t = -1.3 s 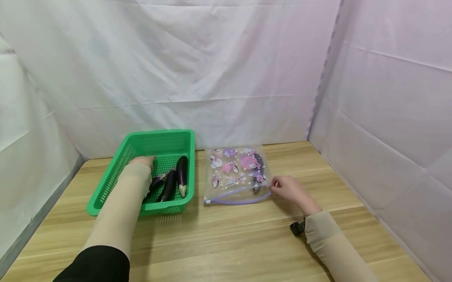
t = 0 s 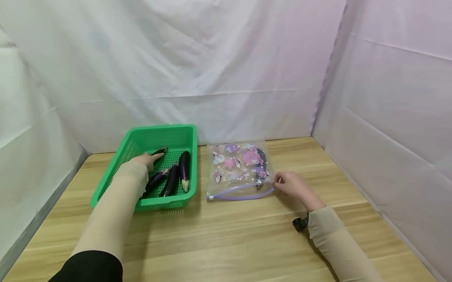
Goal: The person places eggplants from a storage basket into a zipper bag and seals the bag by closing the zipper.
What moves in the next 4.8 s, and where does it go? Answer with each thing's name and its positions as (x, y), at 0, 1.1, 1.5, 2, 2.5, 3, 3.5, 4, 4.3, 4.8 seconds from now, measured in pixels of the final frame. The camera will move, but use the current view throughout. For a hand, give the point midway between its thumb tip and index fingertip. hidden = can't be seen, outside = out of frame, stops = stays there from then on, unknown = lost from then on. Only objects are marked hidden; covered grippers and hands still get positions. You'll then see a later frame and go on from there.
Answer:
dark curved eggplant: (153, 155) (162, 148) (162, 148) (159, 148) (154, 146) (152, 145) (149, 144) (148, 142) stops
left hand: (152, 161) (161, 150) (162, 149) (160, 148) (155, 146) (152, 146) (149, 146) (147, 143) stops

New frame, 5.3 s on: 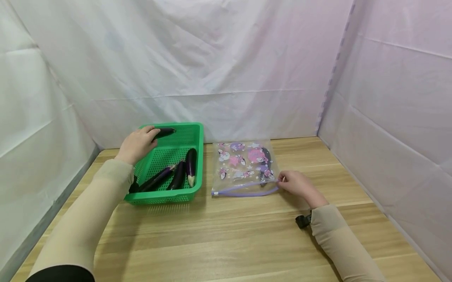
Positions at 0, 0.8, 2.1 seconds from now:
dark curved eggplant: (157, 135) (163, 131) (183, 128)
left hand: (156, 136) (163, 133) (181, 132)

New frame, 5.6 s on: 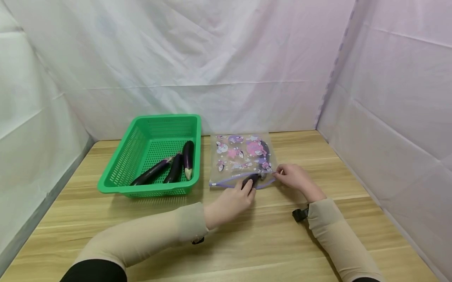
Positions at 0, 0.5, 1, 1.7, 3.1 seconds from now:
dark curved eggplant: (249, 181) (253, 177) (256, 171) (258, 163) (257, 161)
left hand: (250, 192) (255, 187) (259, 188) (268, 183) (253, 180)

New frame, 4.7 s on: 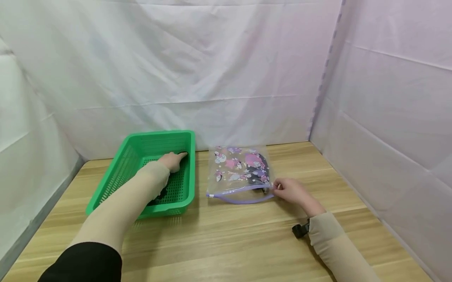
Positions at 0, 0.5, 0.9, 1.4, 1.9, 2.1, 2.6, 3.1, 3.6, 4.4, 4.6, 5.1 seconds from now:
purple eggplant with pale stem: (176, 164) (173, 161) (171, 160) (170, 160) (171, 160) (171, 159) (170, 157) (171, 149) (182, 143) (209, 153) (217, 158) (231, 184)
left hand: (181, 158) (177, 159) (175, 162) (176, 161) (176, 161) (176, 161) (174, 157) (174, 150) (184, 146) (211, 158) (219, 163) (234, 192)

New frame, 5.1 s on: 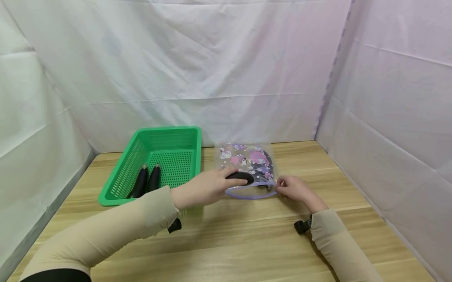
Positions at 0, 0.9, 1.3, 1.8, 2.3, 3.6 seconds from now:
purple eggplant with pale stem: (234, 179) (238, 195) (240, 191) (240, 186) (240, 188) (245, 176)
left hand: (237, 187) (244, 201) (244, 196) (247, 193) (246, 207) (252, 192)

